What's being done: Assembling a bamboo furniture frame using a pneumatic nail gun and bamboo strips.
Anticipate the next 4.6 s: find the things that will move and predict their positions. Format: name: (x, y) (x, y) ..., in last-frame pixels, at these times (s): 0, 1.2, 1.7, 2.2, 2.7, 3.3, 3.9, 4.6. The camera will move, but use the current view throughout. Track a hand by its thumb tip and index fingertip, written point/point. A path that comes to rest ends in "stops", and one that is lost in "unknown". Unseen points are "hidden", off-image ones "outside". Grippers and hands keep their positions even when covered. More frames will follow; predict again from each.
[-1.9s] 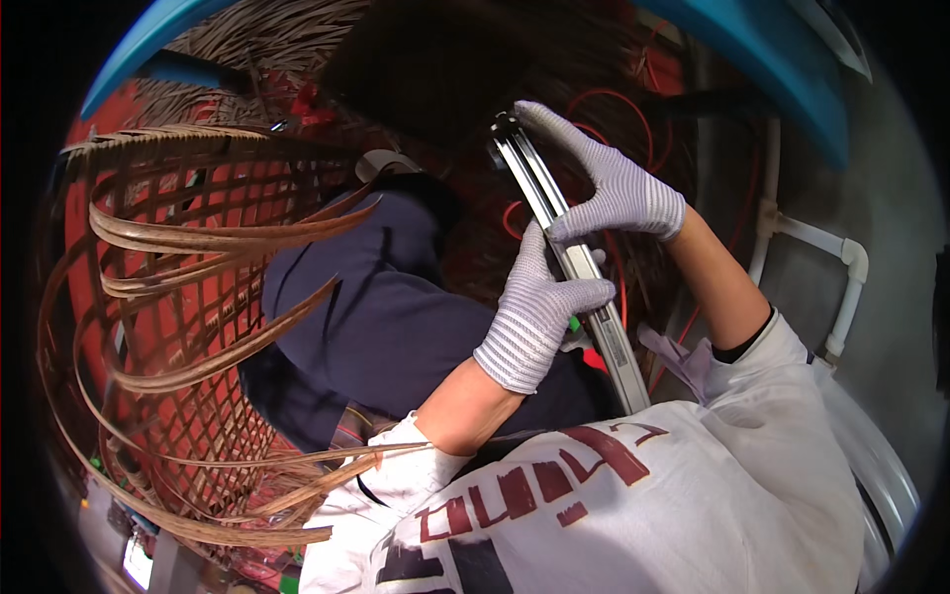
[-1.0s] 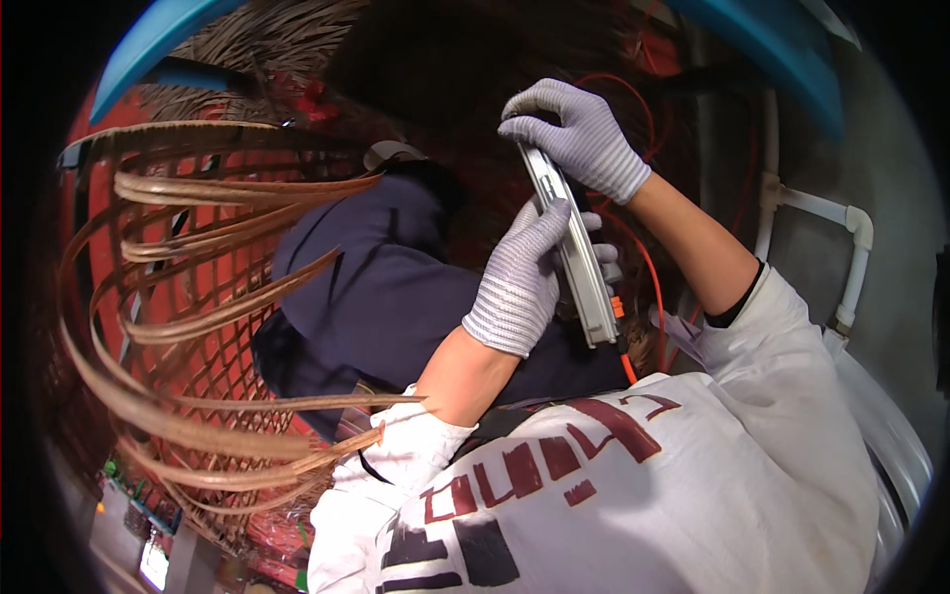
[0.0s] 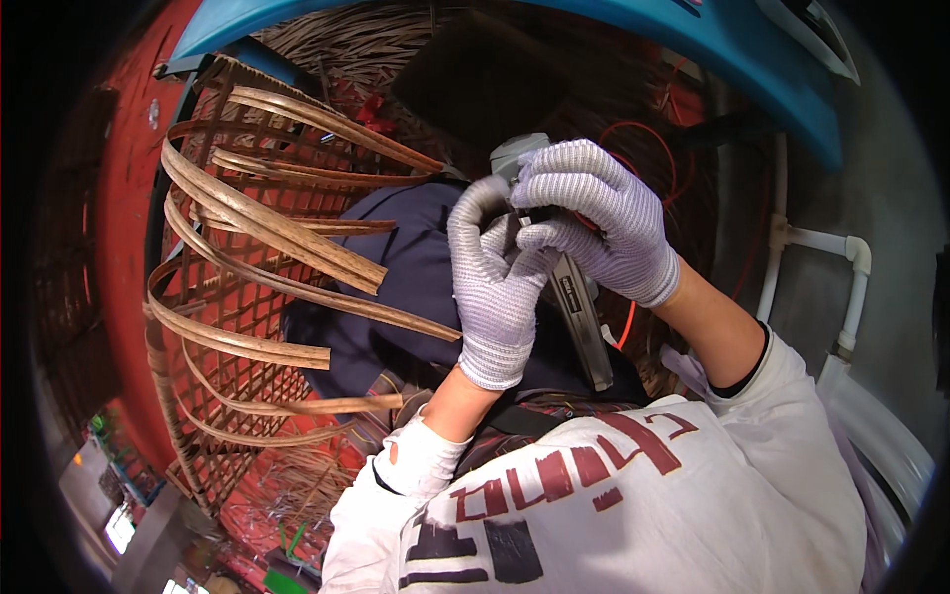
gray pneumatic nail gun: (558, 267) (521, 238) (549, 249) (544, 255) (531, 256) (535, 249) stops
left hand: (550, 242)/(498, 182) (477, 150)/(474, 146) (509, 162)/(500, 145) (475, 148)/(476, 143) (452, 154)/(467, 156) (484, 157)/(478, 146) (496, 156)/(483, 144) (511, 162)/(496, 146)
right hand: (527, 239)/(526, 194) (544, 329)/(554, 270) (532, 257)/(546, 228) (619, 317)/(610, 306) (610, 331)/(603, 309) (556, 309)/(574, 343) (555, 300)/(563, 326) (552, 295)/(559, 312)

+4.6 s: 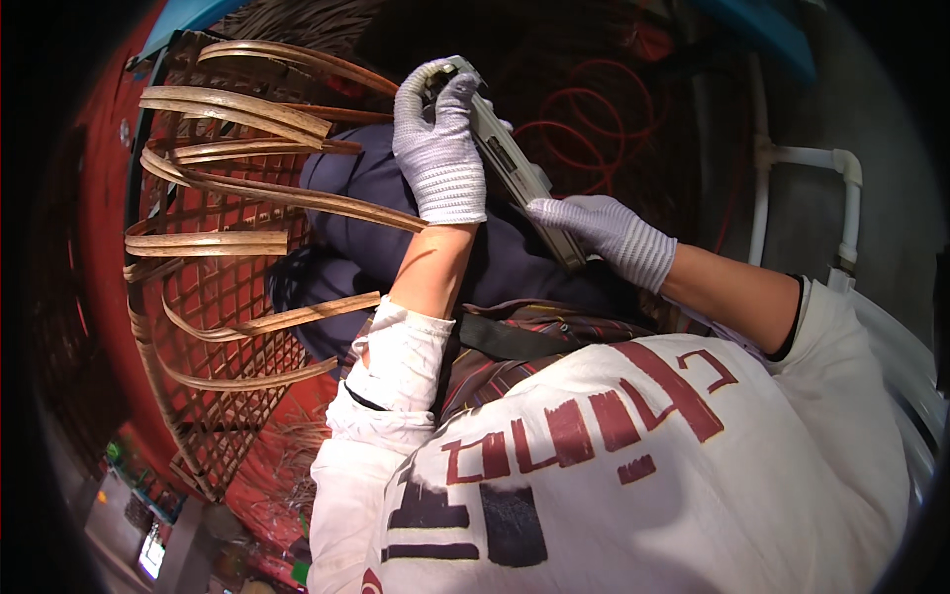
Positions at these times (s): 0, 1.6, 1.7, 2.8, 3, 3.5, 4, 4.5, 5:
gray pneumatic nail gun: (505, 157) (493, 237) (495, 252) (435, 360) (435, 351) (449, 346) (457, 350) (448, 359) (439, 345)
left hand: (468, 76)/(453, 65) (444, 231)/(374, 166) (448, 244)/(374, 176) (321, 335)/(329, 326) (315, 349)/(321, 340) (315, 310)/(314, 309) (320, 314)/(320, 308) (319, 310)/(323, 307) (314, 300)/(316, 293)
right hand: (530, 209)/(542, 233) (581, 282)/(573, 243) (573, 315)/(562, 255) (420, 386)/(437, 359) (484, 330)/(529, 339) (485, 333)/(530, 372) (482, 330)/(551, 379) (458, 395)/(521, 379) (446, 386)/(518, 382)

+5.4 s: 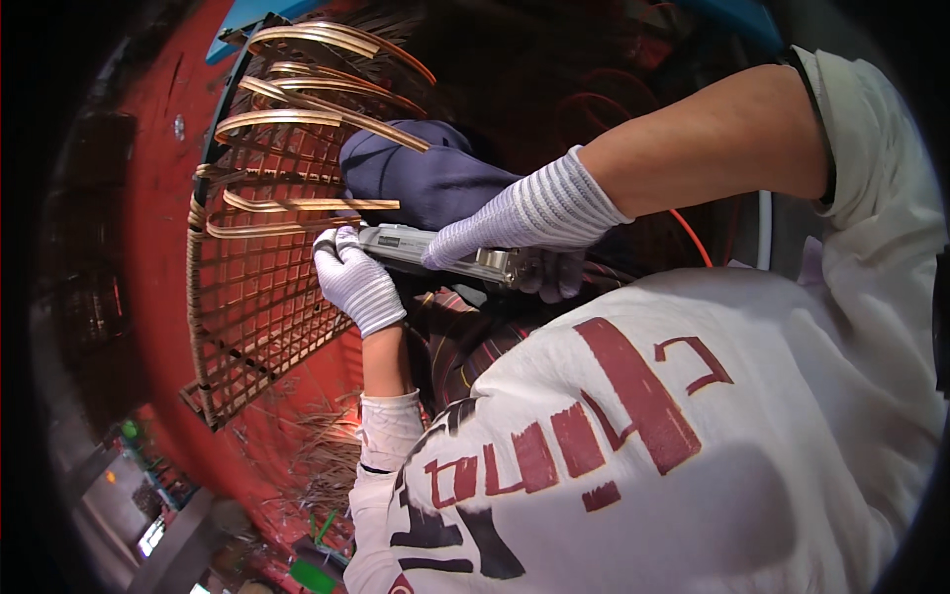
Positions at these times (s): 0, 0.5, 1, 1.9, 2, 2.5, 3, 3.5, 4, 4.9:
gray pneumatic nail gun: (435, 255) (423, 254) (426, 260) (437, 261) (443, 261) (451, 272) (478, 276) (556, 228) (605, 133) (513, 146)
left hand: (340, 227)/(344, 227) (336, 225)/(345, 228) (343, 223)/(350, 239) (340, 225)/(348, 238) (339, 234)/(346, 245) (354, 253)/(354, 260) (388, 241)/(371, 233) (487, 137)/(469, 109) (511, 113)/(494, 78) (475, 137)/(487, 120)
right hand: (418, 263)/(492, 284) (418, 272)/(492, 287) (415, 276)/(492, 287) (443, 248)/(526, 280) (458, 216)/(526, 247) (459, 257)/(459, 246) (436, 242)/(439, 234) (503, 233)/(498, 206) (552, 125)/(554, 106) (507, 119)/(515, 82)

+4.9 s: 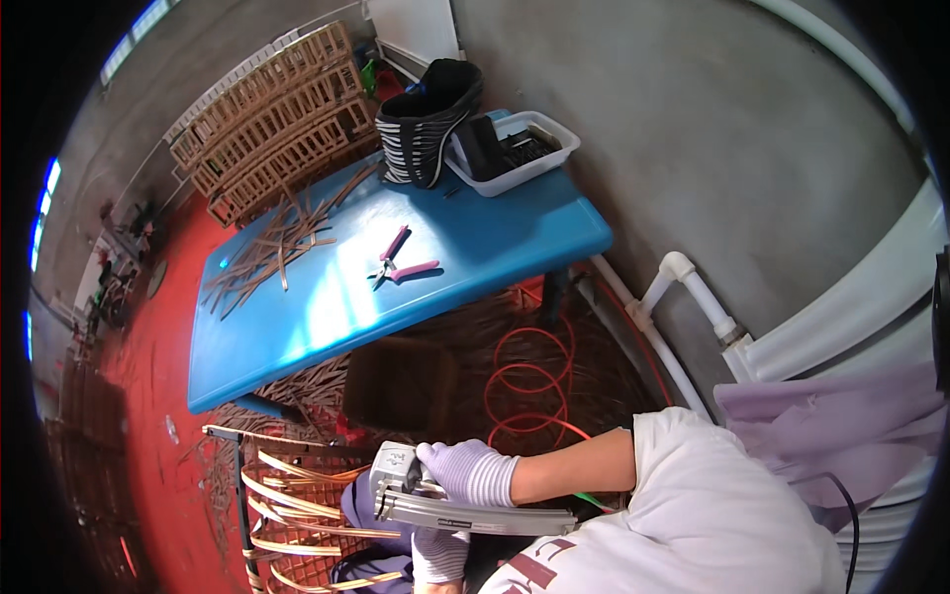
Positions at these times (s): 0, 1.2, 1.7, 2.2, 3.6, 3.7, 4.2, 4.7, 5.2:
gray pneumatic nail gun: (453, 508) (466, 457) (466, 447) (472, 448) (476, 449) stops
left hand: (425, 519)/(428, 490) (455, 442)/(456, 447) (459, 432)/(461, 443) (466, 430)/(467, 442) (470, 430)/(471, 438) stops
right hand: (440, 491)/(432, 458) (535, 149)/(536, 148) (534, 139)/(542, 133) (545, 132)/(553, 130) (460, 219)/(467, 211) (460, 215)/(465, 207) (527, 135)/(525, 132) (537, 143)/(537, 142) (537, 162)/(529, 160)

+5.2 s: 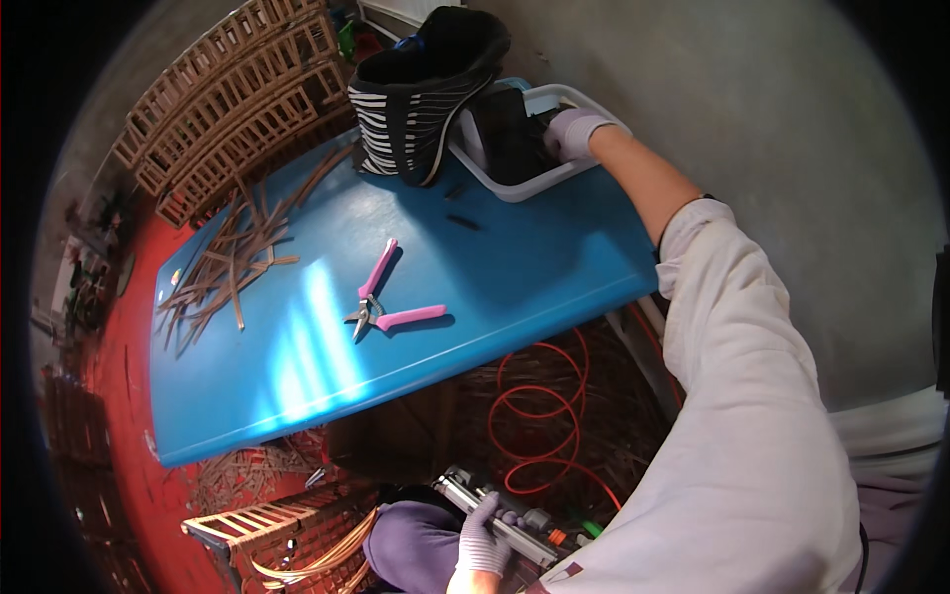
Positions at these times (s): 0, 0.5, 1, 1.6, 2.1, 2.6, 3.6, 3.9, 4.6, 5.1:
gray pneumatic nail gun: (500, 514) (499, 513) (500, 514) (497, 515) (496, 516) (456, 515) (554, 316) (531, 278) (448, 260) (462, 276)
left hand: (493, 494)/(493, 501) (492, 495)/(492, 503) (492, 494)/(493, 501) (489, 496)/(490, 503) (486, 496)/(488, 499) (443, 516)/(460, 500) (436, 584)/(443, 553) (438, 579)/(446, 548) (444, 573)/(454, 540) (441, 589)/(447, 556)
right hand: (568, 152)/(555, 147) (560, 126)/(567, 115) (560, 135)/(570, 118) (538, 153)/(545, 145) (542, 112)/(541, 110) (498, 542)/(497, 516) (571, 334)/(583, 306) (546, 292)/(556, 266) (457, 299)/(465, 267) (450, 220)/(458, 181)

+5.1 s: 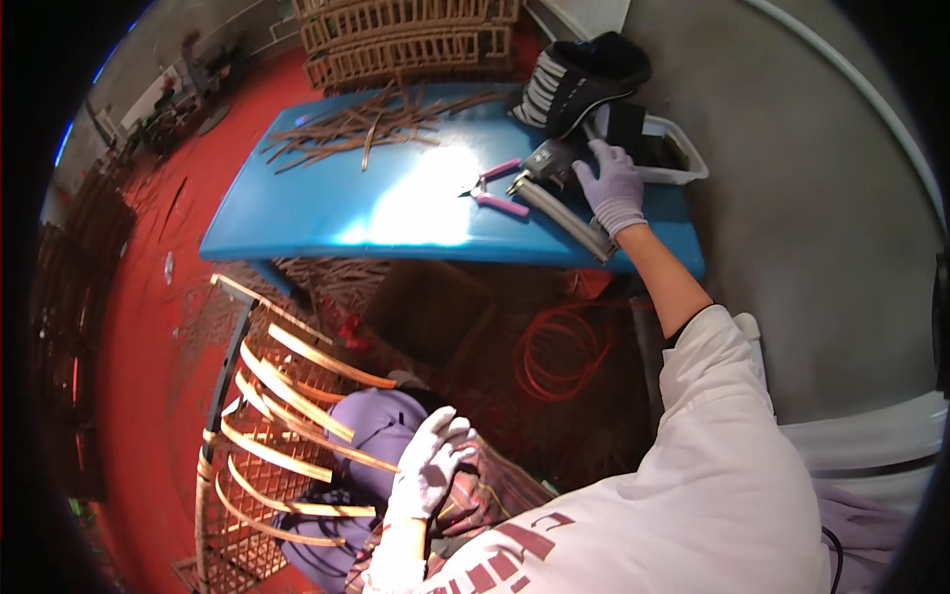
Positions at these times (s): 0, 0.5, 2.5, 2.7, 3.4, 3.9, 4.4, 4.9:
woven bamboo furniture frame: (270, 445) (270, 445) (270, 445) (270, 445) (297, 432) stops
long bamboo wrapping strip: (267, 530) (267, 530) (267, 530) (267, 530) (294, 459) (309, 462) (314, 471) (267, 453)
left hand: (431, 435)/(449, 413) (451, 422)/(465, 406) (400, 564)/(404, 546) (316, 588)/(316, 576) (219, 449)/(211, 432) (215, 441)/(224, 430) (217, 444)/(229, 433) (224, 445)/(226, 431)
right hand: (579, 165)/(594, 144) (640, 127)/(635, 105) (387, 329)/(372, 326) (286, 424)/(265, 420) (225, 439)/(214, 439) (216, 427)/(205, 425) (245, 460)/(235, 457) (287, 468)/(282, 463)

